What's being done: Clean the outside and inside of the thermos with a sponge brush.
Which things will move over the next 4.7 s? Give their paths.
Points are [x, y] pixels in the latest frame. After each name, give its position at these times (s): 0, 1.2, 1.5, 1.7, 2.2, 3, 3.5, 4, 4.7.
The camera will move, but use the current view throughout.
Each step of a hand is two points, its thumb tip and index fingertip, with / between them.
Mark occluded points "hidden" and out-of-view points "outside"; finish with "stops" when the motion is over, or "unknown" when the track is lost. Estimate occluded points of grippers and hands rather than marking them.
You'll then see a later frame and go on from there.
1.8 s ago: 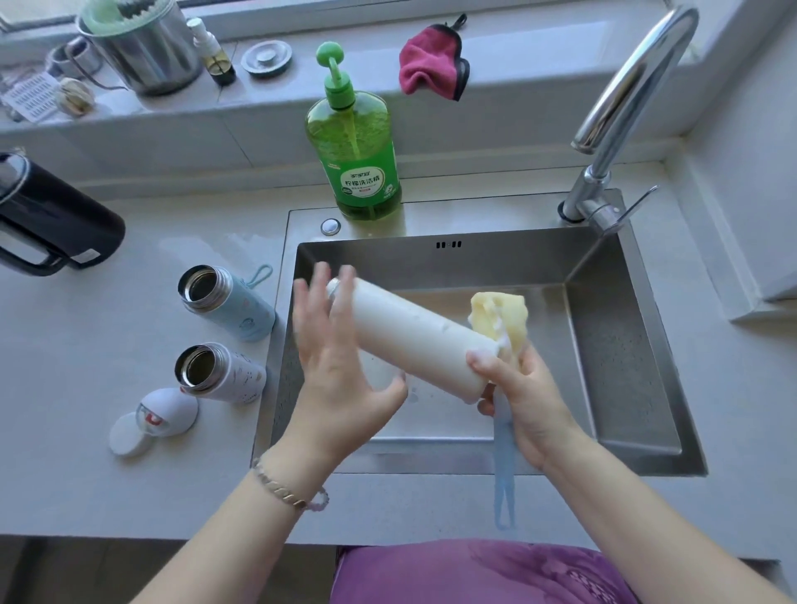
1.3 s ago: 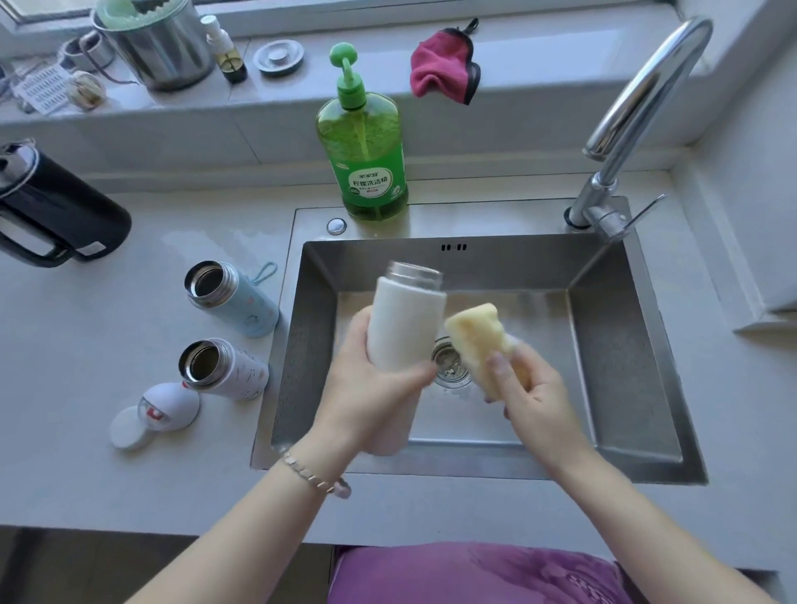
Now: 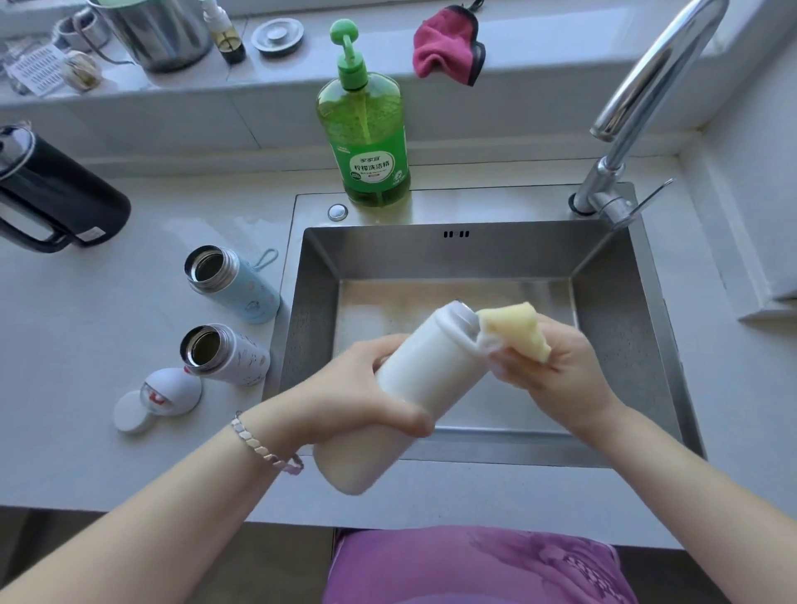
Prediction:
plain white thermos: [405, 395] [388, 422] [380, 376] [376, 375] [363, 377] [361, 391] [362, 391] [409, 412] [383, 402]
yellow sponge brush with blue handle: [523, 339] [503, 359] [550, 349] [536, 343] [487, 385] [503, 373] [493, 384] [461, 383] [435, 375]
left hand: [434, 431]/[446, 368] [415, 444]/[439, 396] [389, 411]/[406, 339] [388, 406]/[401, 339] [379, 412]/[394, 349] [373, 425]/[392, 364] [374, 423]/[388, 358] [423, 441]/[432, 373] [398, 431]/[399, 359]
right hand: [491, 336]/[491, 353] [461, 370]/[463, 367] [517, 354]/[506, 300] [505, 341]/[487, 323] [467, 389]/[510, 403] [474, 367]/[521, 389] [525, 396]/[503, 388] [453, 349]/[450, 378] [513, 289]/[474, 343]

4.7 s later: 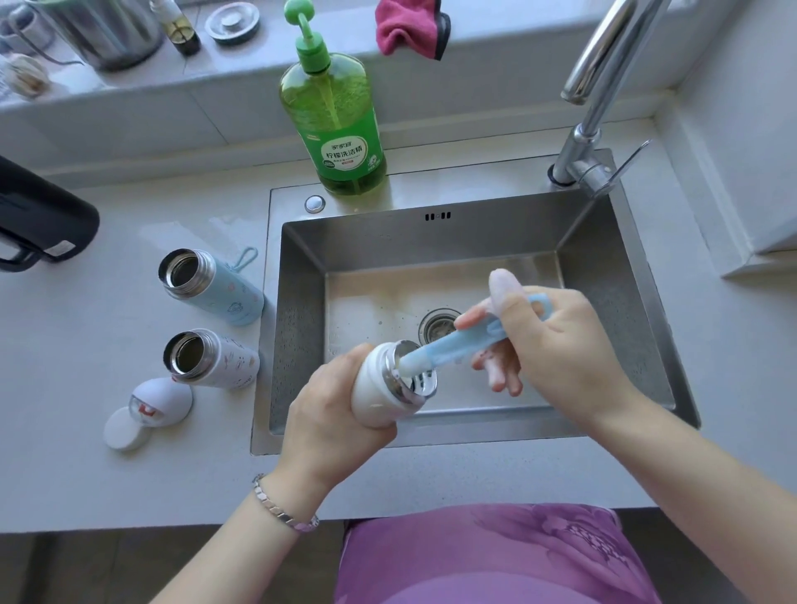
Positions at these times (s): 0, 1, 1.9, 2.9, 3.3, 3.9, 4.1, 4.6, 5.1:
plain white thermos: [374, 392] [354, 383] [367, 402] [358, 395] [364, 393] [382, 403] [368, 393] [349, 340] [345, 282]
yellow sponge brush with blue handle: [421, 360] [424, 368] [432, 366] [417, 386] [404, 371] [426, 376] [405, 376] [435, 304] [449, 252]
left hand: [391, 419]/[386, 347] [399, 389]/[363, 340] [417, 433]/[381, 356] [404, 421]/[389, 362] [407, 422]/[394, 359] [426, 426]/[408, 361] [410, 418]/[392, 354] [376, 362]/[372, 320] [363, 290]/[351, 274]
right hand: [493, 265]/[458, 324] [498, 285]/[462, 338] [497, 317]/[469, 347] [442, 334]/[433, 370] [430, 327]/[417, 360] [399, 390]/[399, 379] [418, 343]/[419, 357] [483, 272]/[482, 281] [479, 235]/[475, 241]

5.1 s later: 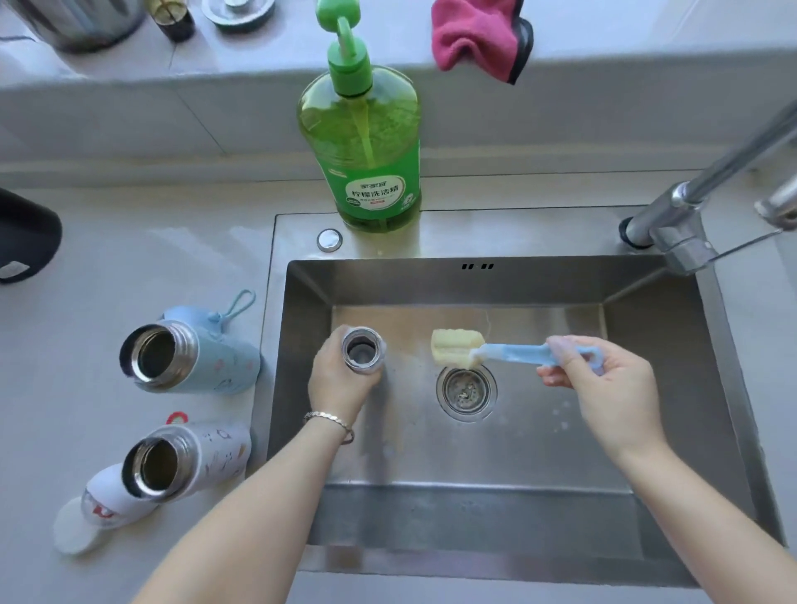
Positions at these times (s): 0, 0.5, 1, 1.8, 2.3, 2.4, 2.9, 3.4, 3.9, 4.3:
plain white thermos: [364, 354] [361, 370] [360, 389] stops
white thermos with cartoon pattern: [193, 457] [193, 457] [194, 453] [405, 498] [428, 490] [427, 485] [419, 499] [427, 524] [503, 547] [508, 531]
yellow sponge brush with blue handle: [508, 352] [470, 367] [444, 452] [554, 535] [581, 526] [541, 596] [576, 539] [557, 561] [569, 494] [599, 514]
left hand: [383, 359]/[371, 341] [374, 387]/[361, 348] [219, 477]/[123, 432] [424, 570]/[372, 469] [468, 584]/[401, 465] [464, 570]/[399, 472] [441, 595]/[399, 495] [416, 587]/[440, 559] outside outside/[538, 603]
right hand: [551, 336]/[548, 347] [505, 352]/[503, 361] [482, 429]/[480, 442] [581, 582]/[541, 519] [592, 540]/[543, 496] outside/[523, 592] [602, 558]/[545, 506] [586, 572]/[531, 548] [571, 530]/[517, 509] [591, 522]/[534, 505]

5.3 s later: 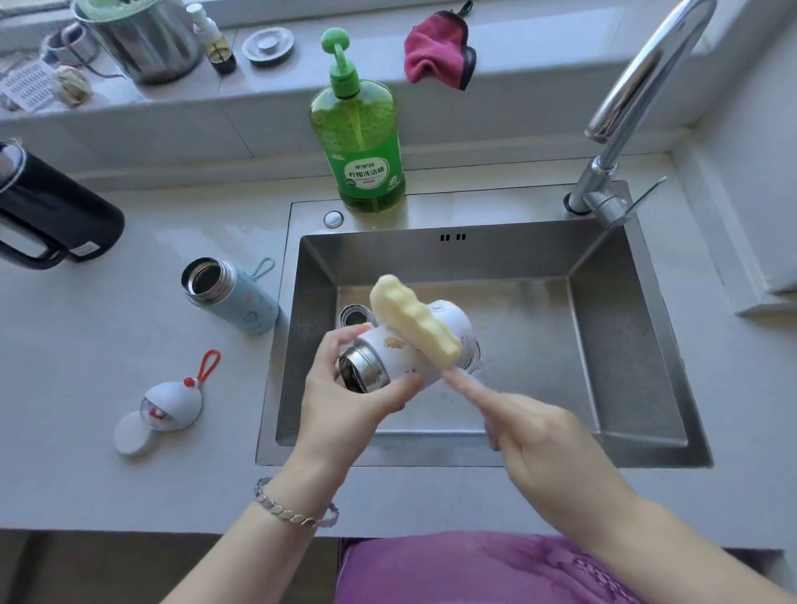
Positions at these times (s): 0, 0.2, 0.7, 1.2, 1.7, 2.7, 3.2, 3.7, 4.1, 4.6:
white thermos with cartoon pattern: [408, 350] [405, 344] [389, 327] [388, 346] [398, 360] [448, 371] [405, 361] [393, 352] [401, 364] [402, 362]
yellow sponge brush with blue handle: [458, 371] [459, 372] [482, 348] [470, 349] [473, 354] [483, 325] [475, 359] [489, 364] [485, 361] [487, 355]
left hand: [424, 385]/[380, 331] [417, 373]/[375, 324] [404, 355]/[363, 306] [420, 374]/[375, 318] [396, 397]/[389, 335] [441, 423]/[436, 333] [423, 381]/[382, 333] [415, 378]/[373, 322] [402, 395]/[390, 333] [402, 397]/[377, 334]
right hand: [501, 414]/[446, 356] [493, 408]/[450, 352] [494, 371]/[465, 330] [478, 363]/[456, 330] [480, 362]/[458, 335] [479, 336]/[465, 347] [495, 381]/[462, 341] [509, 384]/[474, 350] [479, 351]/[461, 337] [480, 352]/[467, 328]

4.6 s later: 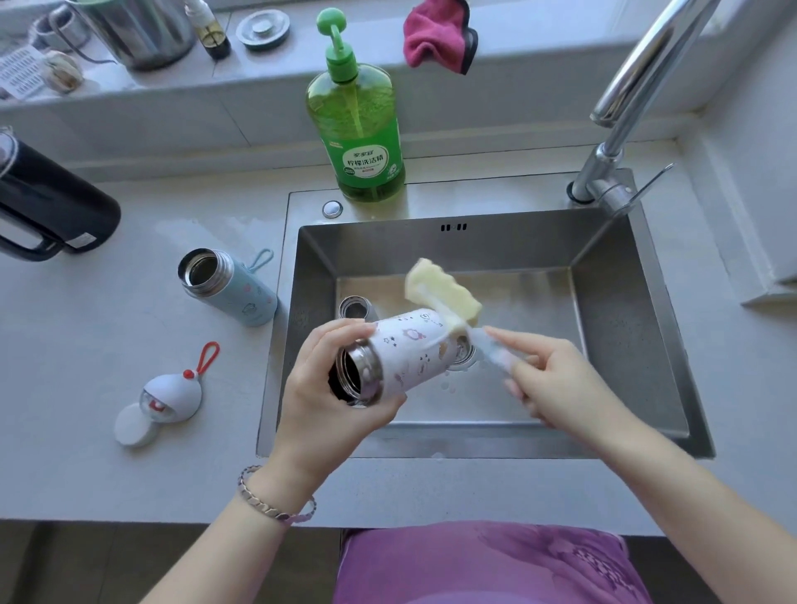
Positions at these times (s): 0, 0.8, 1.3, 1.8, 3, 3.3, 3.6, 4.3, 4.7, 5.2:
white thermos with cartoon pattern: [401, 354] [402, 350] [388, 347] [414, 366] [421, 364] [450, 382] [438, 346] [368, 368] [374, 380] [356, 373]
yellow sponge brush with blue handle: [488, 346] [508, 327] [482, 357] [470, 346] [505, 334] [480, 340] [484, 323] [492, 341] [474, 364] [493, 337]
left hand: [401, 389]/[376, 325] [416, 401]/[399, 319] [397, 392]/[375, 303] [415, 411]/[401, 319] [412, 405]/[402, 337] [439, 433]/[436, 339] [458, 384]/[415, 311] [383, 414]/[373, 334] [382, 423]/[380, 335] [375, 393]/[345, 362]
right hand: [481, 344]/[467, 319] [511, 339]/[487, 300] [486, 354]/[454, 333] [469, 340]/[448, 326] [488, 325]/[476, 336] [470, 349]/[465, 366] [481, 323]/[449, 361] [521, 322]/[497, 324] [489, 349]/[499, 375] [522, 354]/[496, 352]

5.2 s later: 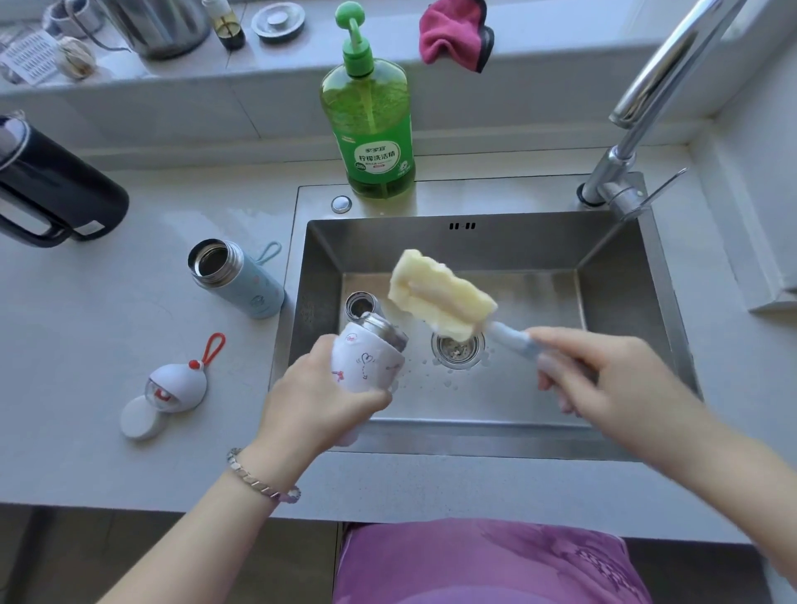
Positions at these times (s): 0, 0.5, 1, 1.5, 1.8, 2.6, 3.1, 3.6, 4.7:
white thermos with cartoon pattern: [365, 367] [388, 363] [378, 366] [367, 335] [386, 339] [378, 371] [401, 389] [398, 391] [411, 404]
yellow sponge brush with blue handle: [506, 335] [470, 350] [482, 337] [475, 344] [480, 343] [484, 379] [468, 378] [467, 394] [470, 393]
left hand: [384, 388]/[354, 356] [405, 386]/[377, 325] [368, 382]/[365, 314] [401, 335]/[369, 318] [425, 344]/[389, 320] [384, 406]/[391, 328] [391, 425]/[409, 345] [395, 424]/[407, 343] [433, 435]/[419, 353]
right hand: [534, 353]/[509, 351] [498, 373]/[470, 360] [505, 345]/[486, 359] [491, 353]/[467, 358] [491, 355]/[469, 359] [499, 371]/[551, 397] [477, 369]/[537, 390] [467, 378]/[513, 401] [471, 370]/[467, 384]

